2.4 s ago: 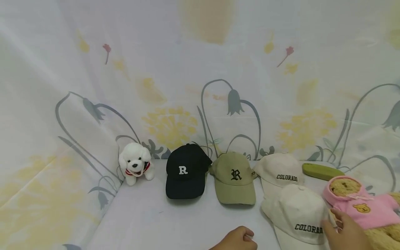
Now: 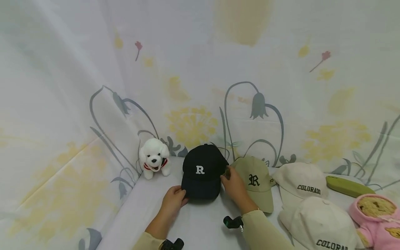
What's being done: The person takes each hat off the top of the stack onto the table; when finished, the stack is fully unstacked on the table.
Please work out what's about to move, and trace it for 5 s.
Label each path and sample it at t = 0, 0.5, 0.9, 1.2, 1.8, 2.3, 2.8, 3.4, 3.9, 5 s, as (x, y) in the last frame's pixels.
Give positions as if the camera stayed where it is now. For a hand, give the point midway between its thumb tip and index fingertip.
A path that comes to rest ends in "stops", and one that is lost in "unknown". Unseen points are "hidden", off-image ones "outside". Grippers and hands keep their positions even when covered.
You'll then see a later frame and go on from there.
navy cap with white R: (202, 172) (202, 172) (202, 173) (203, 175) (203, 182) (211, 191) (220, 198) (236, 207) (249, 215) (260, 223)
left hand: (185, 187) (186, 187) (186, 188) (187, 190) (187, 199) (192, 208) (199, 215) (213, 225) (225, 234) (233, 244)
right hand: (225, 169) (225, 168) (225, 170) (225, 172) (227, 176) (235, 185) (246, 191) (260, 199) (273, 207) (286, 222)

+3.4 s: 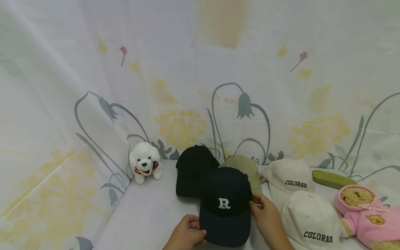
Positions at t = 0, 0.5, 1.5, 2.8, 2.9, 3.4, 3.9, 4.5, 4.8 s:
navy cap with white R: (225, 205) (241, 212) (251, 218) (245, 219) (245, 218) (227, 218) stops
left hand: (205, 225) (217, 233) (225, 242) (226, 241) (226, 241) (211, 232) (190, 216) (177, 200) (177, 195)
right hand: (250, 197) (263, 204) (275, 217) (272, 220) (272, 221) (273, 205) (256, 183) (226, 170) (221, 166)

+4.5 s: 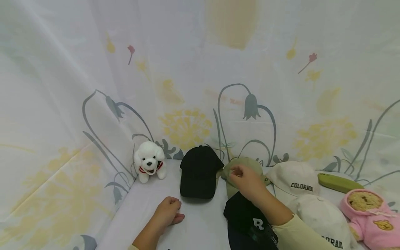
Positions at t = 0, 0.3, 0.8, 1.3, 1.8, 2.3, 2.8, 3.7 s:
plain black cap: (199, 173) (199, 173) (198, 173) (199, 174) (199, 174) (199, 175) (197, 177) (194, 181)
left hand: (181, 201) (181, 195) (183, 190) (183, 190) (184, 189) (186, 192) (185, 194) (179, 201)
right hand: (232, 172) (226, 167) (222, 159) (223, 163) (223, 164) (224, 164) (222, 164) (220, 169)

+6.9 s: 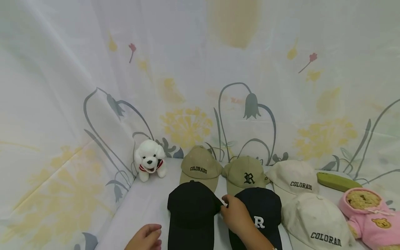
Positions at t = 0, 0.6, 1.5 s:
right hand: (223, 201) (221, 181) (219, 184)

